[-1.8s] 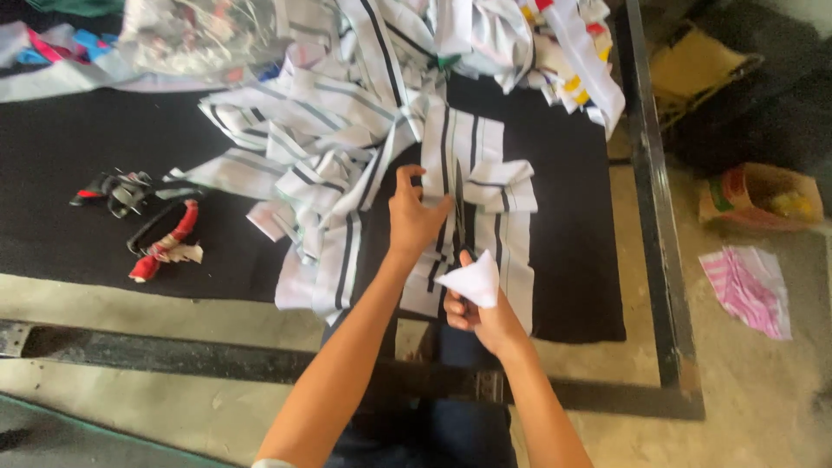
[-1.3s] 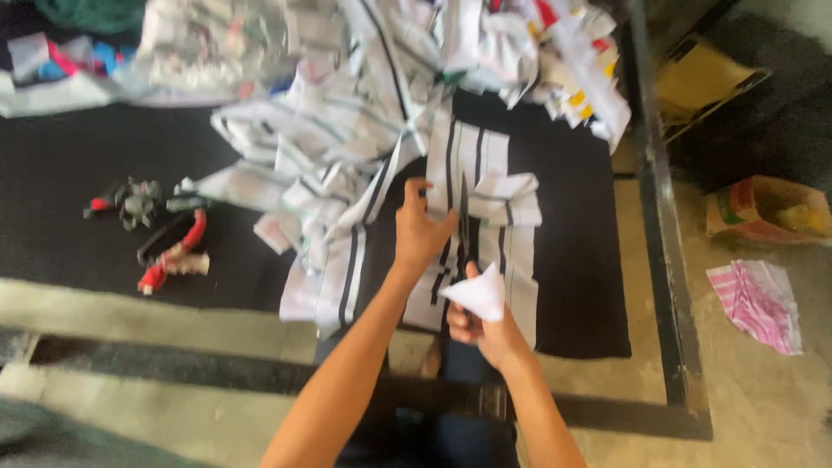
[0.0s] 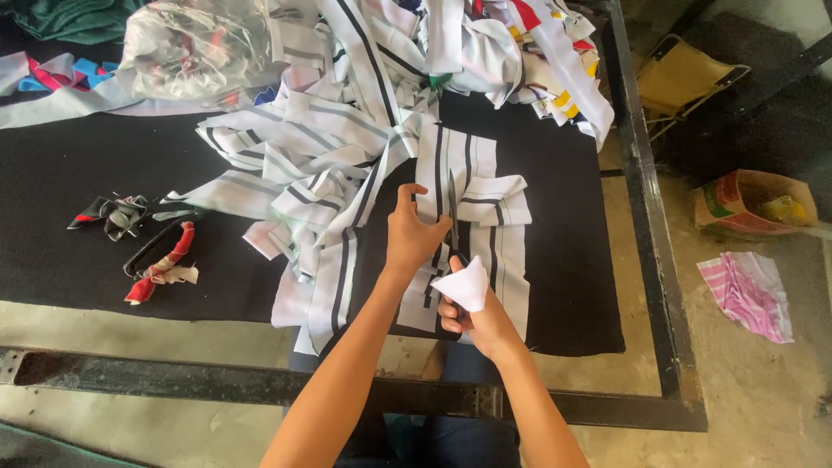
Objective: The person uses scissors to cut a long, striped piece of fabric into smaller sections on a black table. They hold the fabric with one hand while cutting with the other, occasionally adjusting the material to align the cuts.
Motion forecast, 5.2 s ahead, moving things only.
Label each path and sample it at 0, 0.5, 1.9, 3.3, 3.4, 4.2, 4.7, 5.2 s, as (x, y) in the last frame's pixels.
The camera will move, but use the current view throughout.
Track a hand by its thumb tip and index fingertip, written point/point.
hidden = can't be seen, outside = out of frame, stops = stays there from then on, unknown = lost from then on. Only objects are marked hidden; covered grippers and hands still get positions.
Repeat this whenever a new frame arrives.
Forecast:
left hand: (438, 222)/(424, 198) (438, 223)/(424, 197) (438, 201)/(412, 173) (442, 212)/(413, 183) stops
right hand: (477, 279)/(450, 291) (467, 260)/(448, 282) (470, 274)/(453, 311) (470, 289)/(455, 320) (465, 297)/(451, 323) (472, 300)/(452, 309) (474, 294)/(455, 286) (470, 283)/(453, 279)

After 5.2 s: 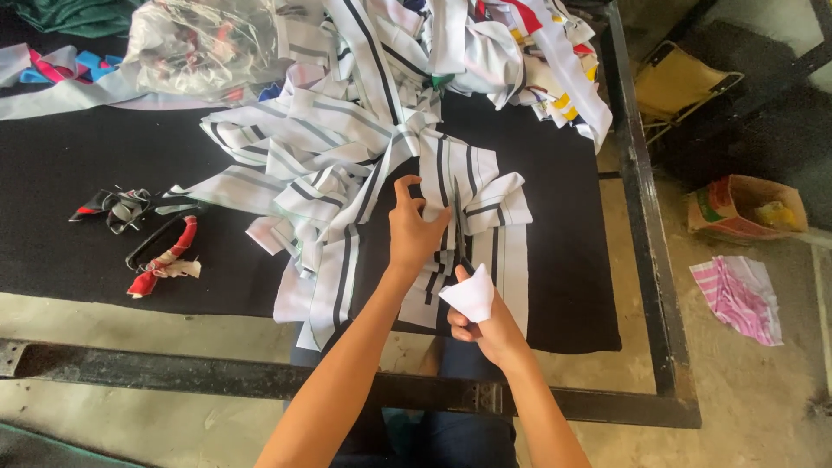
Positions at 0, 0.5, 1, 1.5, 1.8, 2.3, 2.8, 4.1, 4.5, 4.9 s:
black-handled scissors with white cloth wrap: (460, 247) (462, 244) (463, 243) (463, 240) (462, 241) (462, 240) (461, 237) (460, 233) stops
left hand: (443, 212)/(418, 183) (445, 212)/(419, 183) (444, 213)/(420, 182) (445, 213)/(421, 182) (446, 214)/(422, 182) (447, 216)/(425, 183) (449, 218)/(427, 185) (438, 184)/(433, 169) (434, 185)/(434, 172) (431, 185)/(432, 173)
right hand: (472, 281)/(455, 278) (474, 279)/(457, 280) (479, 273)/(461, 279) (469, 271)/(461, 274) (464, 272)/(456, 274) (463, 271)/(454, 273) (462, 275)/(456, 274) (463, 262)/(452, 267) stops

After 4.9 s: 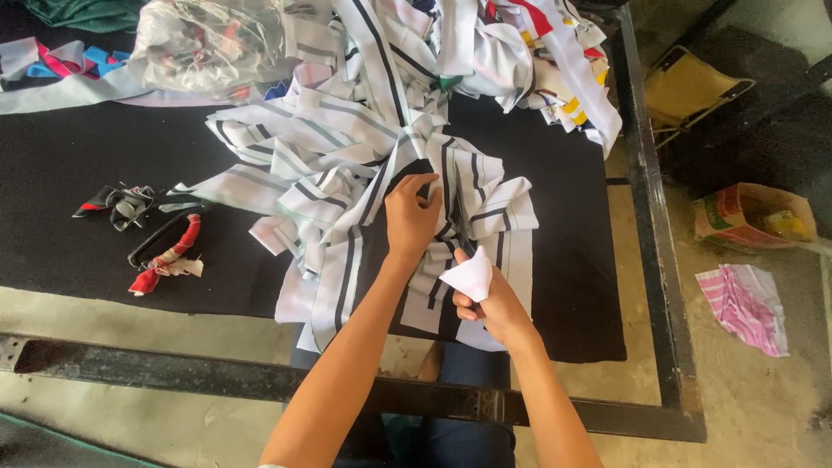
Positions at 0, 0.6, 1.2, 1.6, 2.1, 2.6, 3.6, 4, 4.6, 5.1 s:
left hand: (435, 189)/(437, 176) (434, 193)/(436, 180) (432, 192)/(434, 180) (445, 199)/(408, 170) (442, 206)/(434, 190) (443, 208)/(449, 201) (442, 209)/(447, 196) (442, 209)/(444, 195) stops
right hand: (466, 269)/(457, 267) (464, 267)/(453, 267) (456, 263)/(444, 276) (479, 277)/(465, 280) (483, 272)/(472, 289) (486, 279)/(474, 296) (488, 277)/(474, 277) (487, 279)/(477, 280) (476, 275)/(463, 281) (483, 268)/(472, 273)

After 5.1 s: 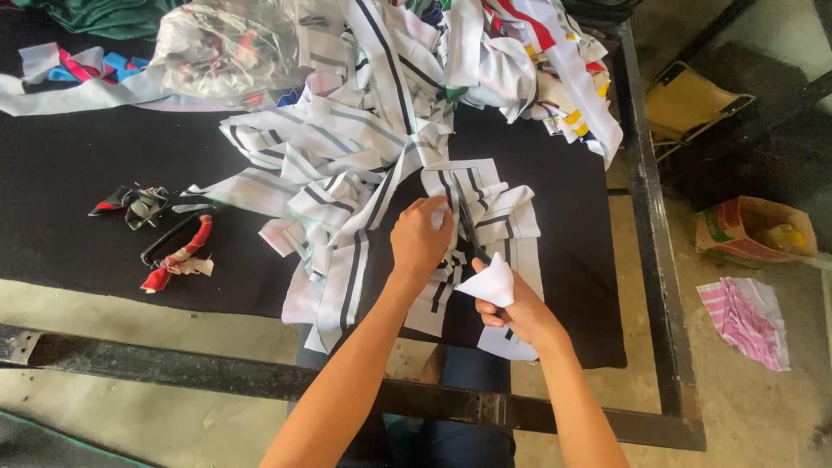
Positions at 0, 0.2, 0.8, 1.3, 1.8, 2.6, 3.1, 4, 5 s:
left hand: (447, 212)/(444, 201) (444, 212)/(433, 189) (454, 225)/(443, 191) (451, 229)/(442, 191) (452, 230)/(443, 190) stops
right hand: (487, 273)/(475, 278) (488, 278)/(474, 283) (494, 274)/(479, 277) (488, 276)/(480, 282) (481, 275)/(474, 280) (477, 263)/(466, 275) (479, 265)/(471, 274) (488, 263)/(482, 276) (493, 261)/(483, 259)

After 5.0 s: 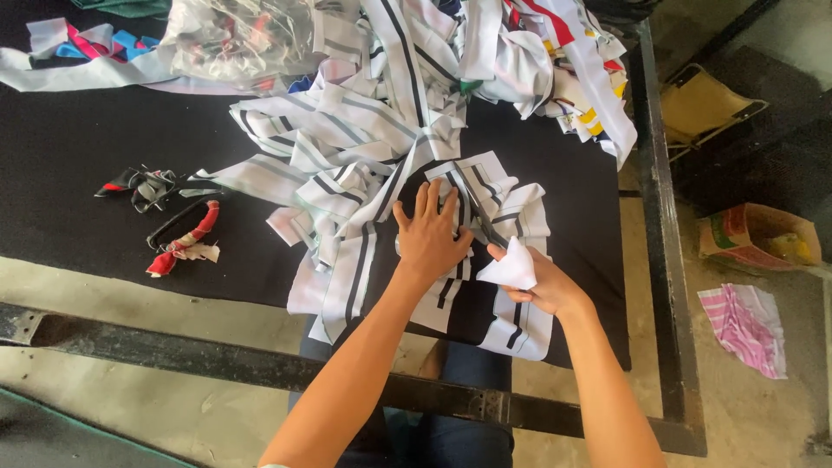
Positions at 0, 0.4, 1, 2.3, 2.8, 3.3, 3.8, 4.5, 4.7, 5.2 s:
black-handled scissors with white cloth wrap: (487, 229) (486, 221) (484, 220) (521, 251) (604, 204) (621, 201) (641, 173) (624, 129) (615, 124) (643, 150)
long white fabric strip with black stripe: (515, 231) (516, 227) (516, 228) (516, 245) (516, 245) (516, 245) (523, 250) (488, 252) (492, 237) (505, 242)
striped white fabric offcut: hidden hidden hidden (441, 271) (435, 261) outside hidden hidden hidden hidden
left hand: (458, 231)/(454, 192) (459, 233)/(453, 193) (459, 232)/(453, 192) (421, 203)/(423, 196) (433, 233)/(445, 214) (480, 55)/outside (540, 225)/(532, 175) (533, 135)/(508, 115) (548, 122)/(518, 92) (554, 138)/(533, 118)
right hand: (501, 259)/(490, 256) (501, 253)/(497, 258) (496, 254)/(498, 262) (557, 285)/(572, 305) (576, 239)/(593, 245) (579, 237)/(593, 245) (585, 207)/(578, 213) (533, 196)/(540, 194) (533, 204)/(534, 202) (583, 188)/(577, 186)

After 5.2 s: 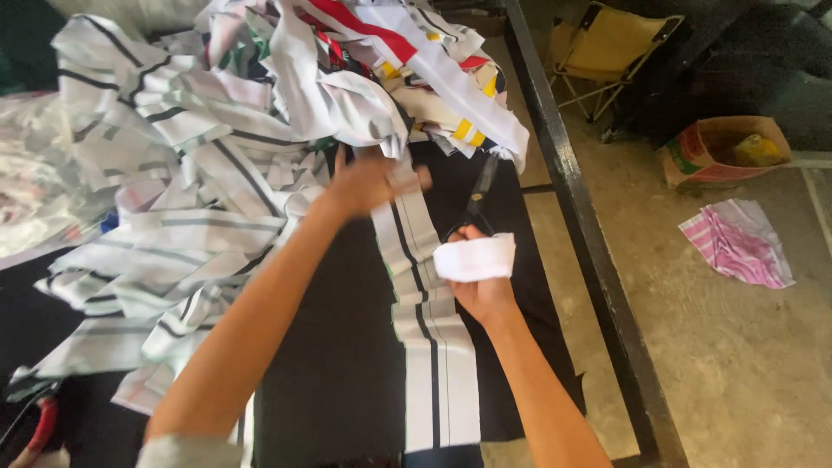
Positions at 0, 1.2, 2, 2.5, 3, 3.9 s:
black-handled scissors with white cloth wrap: (473, 211) (491, 268) (471, 308) (450, 302) (375, 429) (375, 429)
long white fabric strip with black stripe: (424, 296) (374, 210) (384, 256) (401, 267) (389, 268) (368, 356)
left hand: (425, 181)/(405, 158) (368, 231)/(352, 208) (328, 278)/(353, 287) (466, 349)/(466, 319) (372, 313)/(383, 303) outside
right hand: (469, 229)/(461, 231) (468, 238)/(459, 237) (459, 310)/(482, 286) (464, 311)/(477, 280) (394, 351)/(407, 291) outside

